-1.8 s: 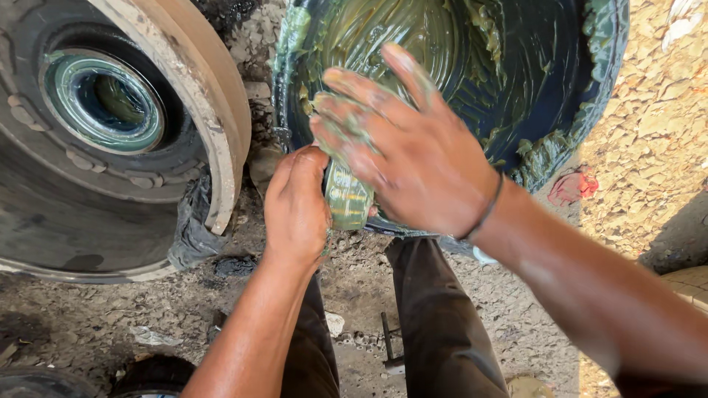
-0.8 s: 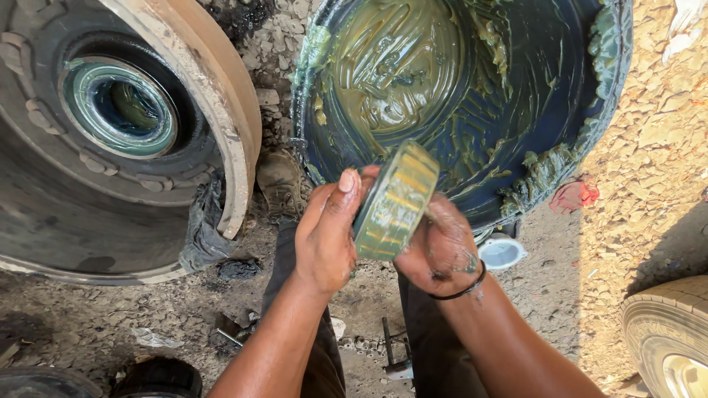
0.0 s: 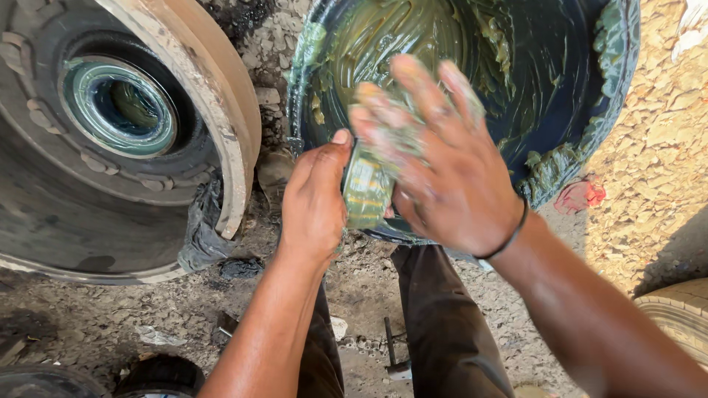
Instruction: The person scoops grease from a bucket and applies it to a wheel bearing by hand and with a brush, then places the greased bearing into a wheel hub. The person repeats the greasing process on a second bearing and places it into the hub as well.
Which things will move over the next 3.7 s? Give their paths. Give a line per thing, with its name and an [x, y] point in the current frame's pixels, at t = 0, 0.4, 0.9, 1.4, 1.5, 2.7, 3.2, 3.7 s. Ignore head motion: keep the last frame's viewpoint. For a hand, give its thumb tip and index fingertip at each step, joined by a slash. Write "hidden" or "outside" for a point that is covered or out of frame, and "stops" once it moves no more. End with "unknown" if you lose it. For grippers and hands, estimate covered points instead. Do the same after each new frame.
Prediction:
greased roller bearing: [371, 182] [398, 220] [578, 291] [513, 189] [506, 177] [514, 171] stops
left hand: [336, 143]/[367, 149] [362, 191]/[387, 210] [483, 223]/[472, 224] [377, 189]/[365, 180] [378, 186]/[362, 176] [388, 169]/[376, 152] [341, 96]/[339, 74] [345, 110]/[347, 82]
right hand: [421, 172]/[381, 132] [409, 210]/[386, 210] [601, 289]/[573, 259] [519, 197]/[520, 205] [512, 185]/[512, 189] [427, 157]/[434, 134] [369, 66]/[385, 72] [367, 49]/[376, 50]

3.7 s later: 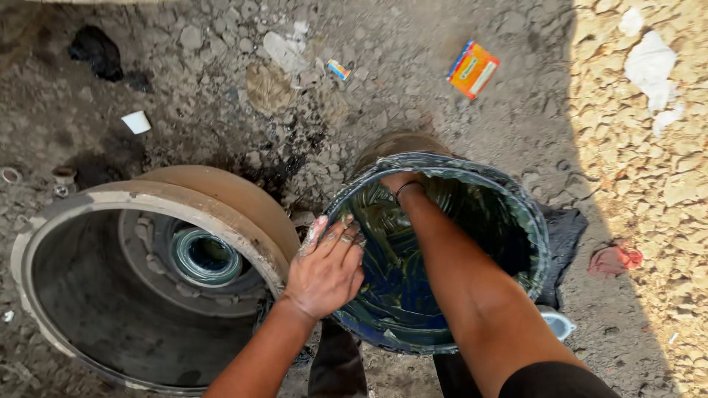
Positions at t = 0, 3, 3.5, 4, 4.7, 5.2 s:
white hub cap: [555, 325] [540, 319] [537, 321] [554, 332] hidden hidden
right hand: [378, 173]/[386, 169] [505, 303]/[510, 314] [496, 326]/[522, 310] [523, 324]/[526, 325] [408, 172]/[417, 164] [372, 190]/[370, 180]

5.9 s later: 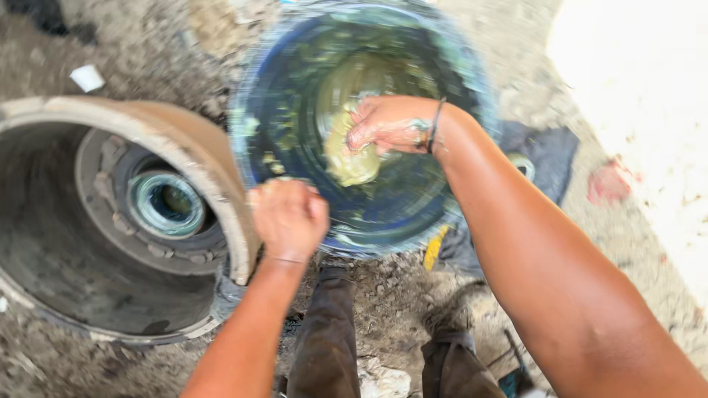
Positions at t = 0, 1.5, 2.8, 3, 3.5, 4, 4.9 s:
white hub cap: hidden [533, 261] [538, 245] [538, 246] [535, 254] [533, 257] [531, 260]
left hand: [311, 197]/[309, 196] [510, 275]/[508, 269] [515, 231]/[513, 225] [515, 231]/[513, 226] [512, 232]/[510, 226] [523, 238]/[520, 229] [519, 244]/[518, 241]
right hand: [349, 147]/[347, 152] [518, 271]/[530, 249] [514, 257]/[514, 251] [512, 262]/[515, 255] [494, 258]/[515, 246] [527, 276]/[530, 253] unknown

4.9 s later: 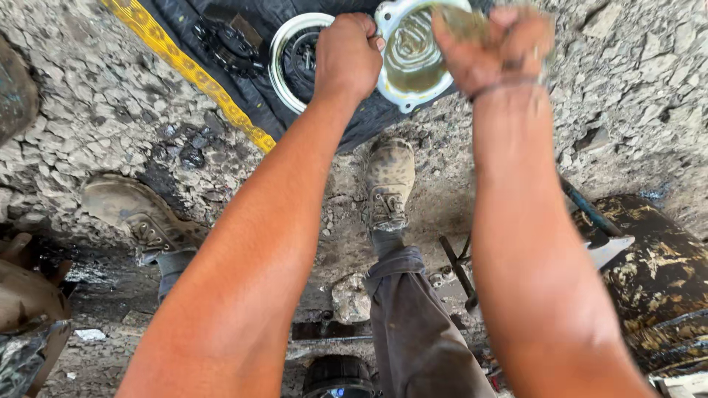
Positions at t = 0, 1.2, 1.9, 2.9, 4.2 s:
white hub cap: [418, 52] [396, 47] stops
left hand: [377, 41]/[373, 37] outside outside outside outside

